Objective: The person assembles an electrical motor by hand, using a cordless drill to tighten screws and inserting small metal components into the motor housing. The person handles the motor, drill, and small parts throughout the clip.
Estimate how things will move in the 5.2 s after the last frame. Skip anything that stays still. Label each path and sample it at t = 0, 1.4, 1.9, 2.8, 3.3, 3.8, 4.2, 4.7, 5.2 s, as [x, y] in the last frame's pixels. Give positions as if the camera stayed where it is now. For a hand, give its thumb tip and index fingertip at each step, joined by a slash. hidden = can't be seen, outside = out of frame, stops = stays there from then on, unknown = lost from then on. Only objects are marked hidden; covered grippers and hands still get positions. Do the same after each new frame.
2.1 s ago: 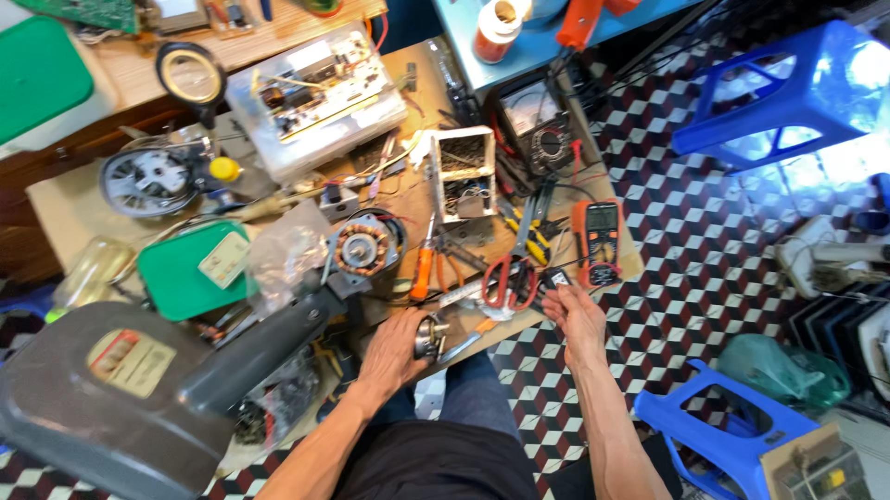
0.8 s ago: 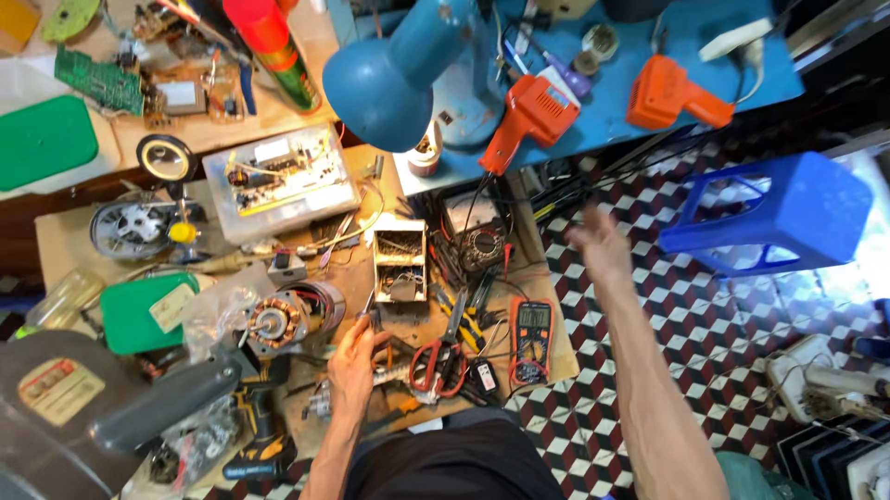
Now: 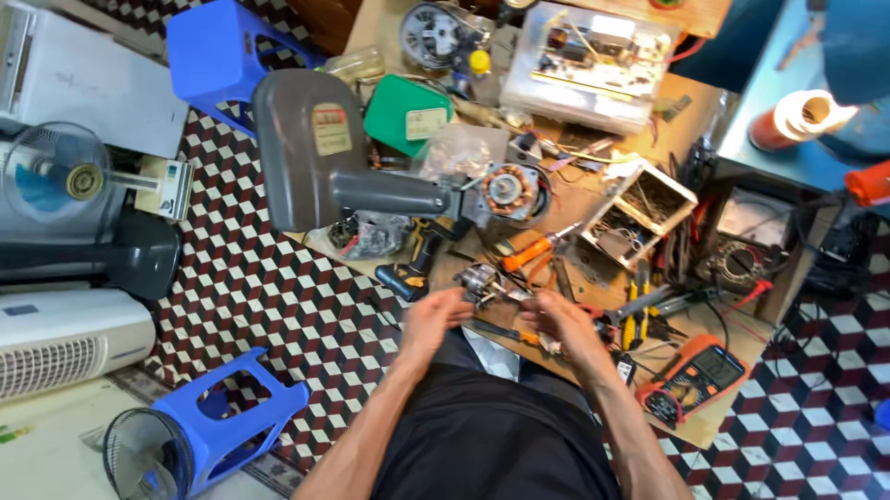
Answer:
yellow and black cordless drill: [421, 253] [437, 312] [579, 435] [537, 326] [537, 324] [539, 324] [553, 280] [546, 295] [529, 287]
left hand: [451, 296]/[462, 293] [386, 389]/[385, 362] outside/[486, 451] [524, 232]/[534, 236] [521, 228]/[531, 233] [524, 231]/[535, 234] [525, 228]/[539, 239] [523, 226]/[536, 236] [512, 241]/[518, 236]
right hand: [547, 296]/[529, 296] [417, 344]/[417, 331] [528, 439]/[569, 420] [485, 298]/[510, 289] [487, 298]/[513, 290] [486, 298]/[511, 292] [489, 271]/[508, 255] [485, 276]/[507, 274] [468, 274]/[488, 254]

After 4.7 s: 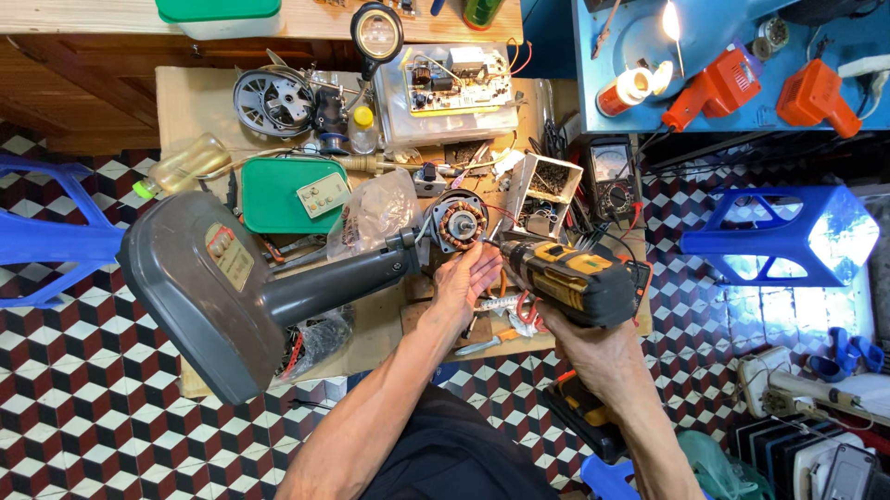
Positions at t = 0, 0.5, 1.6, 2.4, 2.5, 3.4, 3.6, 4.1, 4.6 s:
yellow and black cordless drill: [573, 294] [563, 298] [555, 305] [554, 301] [566, 305] [569, 301] [566, 304] [573, 319] [708, 320]
left hand: [475, 246]/[484, 249] [481, 264]/[479, 257] [491, 253]/[487, 245] [493, 253]/[491, 244] [495, 255]/[493, 246] [484, 254]/[483, 244] [484, 252]/[483, 243] [480, 253]/[483, 241] [504, 261]/[501, 257]
right hand: [541, 308]/[545, 296] [531, 315]/[532, 288] [543, 334]/[517, 306] [551, 327]/[539, 286] [549, 329]/[560, 267] [542, 323]/[558, 265] [547, 327]/[564, 265] [545, 336]/[573, 263] [644, 326]/[648, 307]

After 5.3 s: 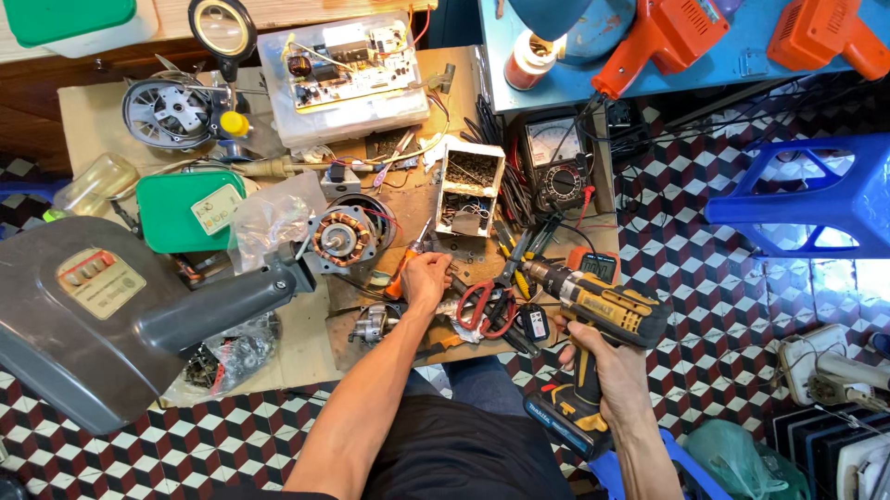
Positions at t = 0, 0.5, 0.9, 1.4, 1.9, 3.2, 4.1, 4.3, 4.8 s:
yellow and black cordless drill: [598, 331] [709, 373] [701, 349] [546, 258] [506, 259] [384, 292] stops
metal motor end cover with gearbox: [371, 324] [371, 324] [371, 324] [371, 324] [367, 339] [352, 350] [319, 270] [349, 279] [345, 254]
left hand: [449, 255]/[448, 260] [459, 257]/[454, 254] [475, 283]/[463, 267] [394, 344]/[393, 325] [381, 365]/[334, 328] [312, 370]/[346, 361] [286, 321]/[291, 297] [323, 327]/[330, 312] [311, 340]/[195, 258]
right hand: [573, 326]/[570, 311] [676, 356]/[668, 338] [660, 333]/[645, 314] [543, 243]/[524, 230] [509, 252]/[509, 245] [410, 323]/[398, 307] [335, 312]/[351, 266] [345, 317]/[371, 263] [326, 260]/[355, 200]

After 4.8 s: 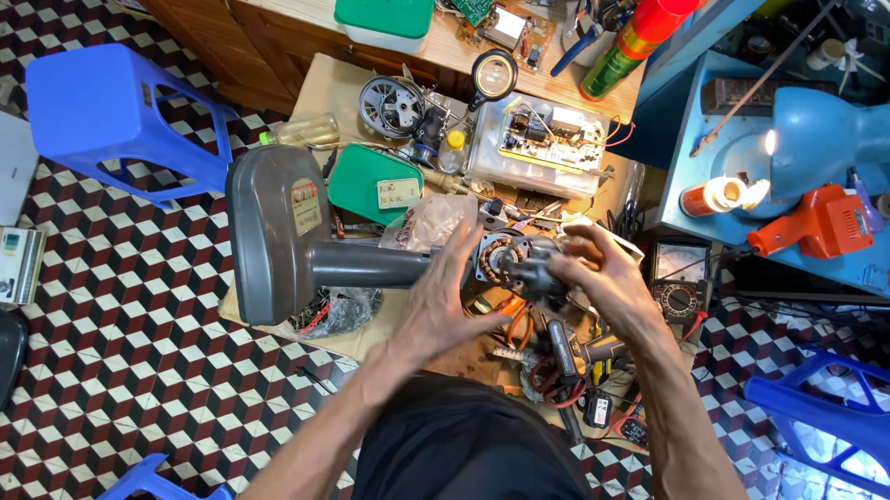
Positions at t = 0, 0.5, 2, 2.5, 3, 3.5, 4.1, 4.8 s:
metal motor end cover with gearbox: [533, 269] [514, 259] [512, 258] [511, 263] [516, 265] [510, 259] [516, 260] [520, 265]
left hand: [508, 324]/[476, 224] [441, 281]/[420, 187] [478, 287]/[461, 197] [490, 297]/[450, 224] [496, 302]/[482, 203] [491, 284]/[492, 200] [500, 289]/[497, 201] [495, 292]/[498, 199]
right hand: [559, 269]/[573, 233] [522, 247]/[549, 219] [499, 236]/[532, 223] [496, 235]/[527, 219] [504, 235]/[534, 221] [510, 234]/[535, 218] [517, 236]/[541, 218] [526, 236]/[540, 228]

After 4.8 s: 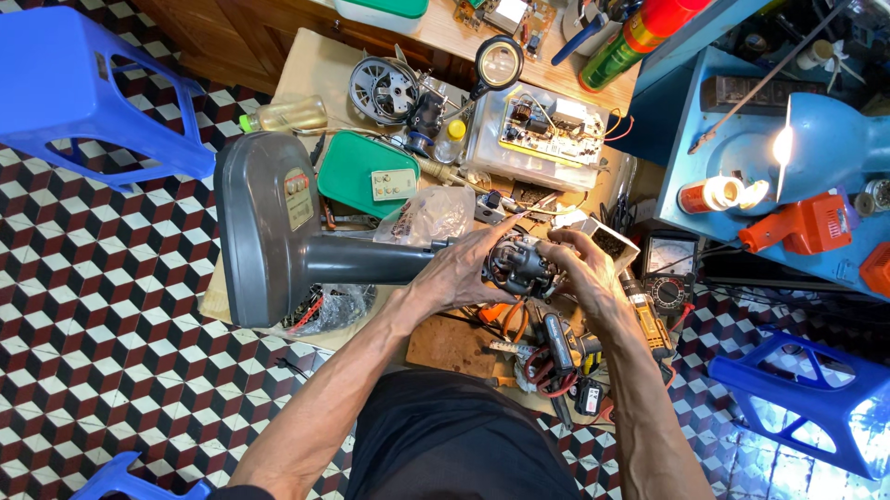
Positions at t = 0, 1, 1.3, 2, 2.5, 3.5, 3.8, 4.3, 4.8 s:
gray fan stand with motor: [320, 254] [329, 253] [347, 255] [400, 269] [420, 282] [432, 283] [433, 282] [440, 288] [424, 284]
metal motor end cover with gearbox: [519, 265] [513, 263] [519, 264] [517, 256] [536, 254] [547, 253] [553, 256] [559, 275] [553, 280]
left hand: [511, 307]/[518, 212] [509, 304]/[527, 218] [511, 303]/[532, 226] [521, 297]/[514, 233] [547, 292]/[529, 250] [558, 290]/[541, 244] [550, 299]/[551, 236] [550, 312]/[571, 243] [545, 312]/[559, 244]
right hand: [547, 252]/[554, 239] [528, 250]/[549, 231] [567, 241]/[561, 236] [568, 323]/[579, 306] [558, 356]/[567, 340] [565, 367]/[572, 353] [564, 366]/[572, 351] [562, 365]/[568, 350] [546, 354]/[549, 339]

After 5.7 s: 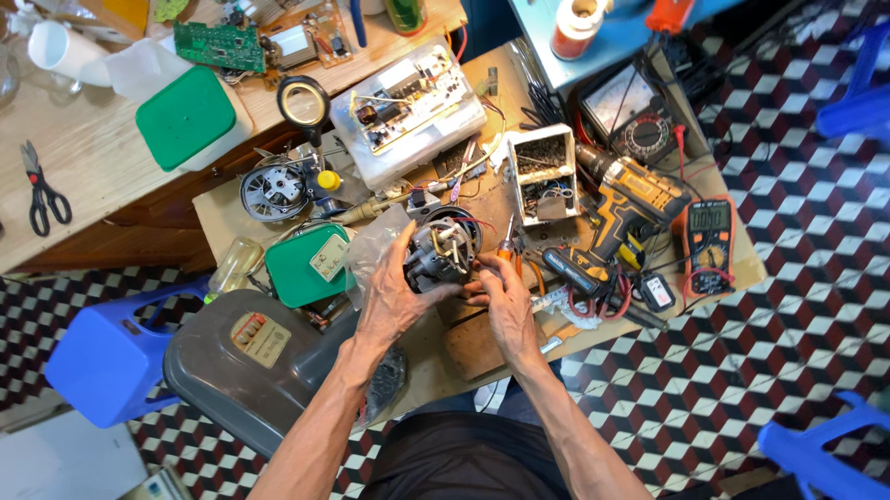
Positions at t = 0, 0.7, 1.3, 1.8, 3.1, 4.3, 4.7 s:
gray fan stand with motor: [302, 361] [294, 360] [301, 365] [305, 372] [335, 440] [344, 388] [353, 379]
metal motor end cover with gearbox: [441, 254] [430, 258] [429, 259] [437, 261] [330, 440] [419, 446] [398, 449]
left hand: [457, 290]/[411, 221] [382, 350]/[356, 313] [392, 351]/[367, 305] [384, 358]/[360, 316] [412, 331]/[362, 324] [327, 452]/[335, 399] [305, 484]/[341, 416]
right hand: [488, 271]/[479, 258] [455, 248]/[465, 226] [429, 267]/[451, 241] [436, 262]/[449, 244] [383, 448]/[223, 384] [462, 413]/[333, 456] [446, 450]/[352, 407]

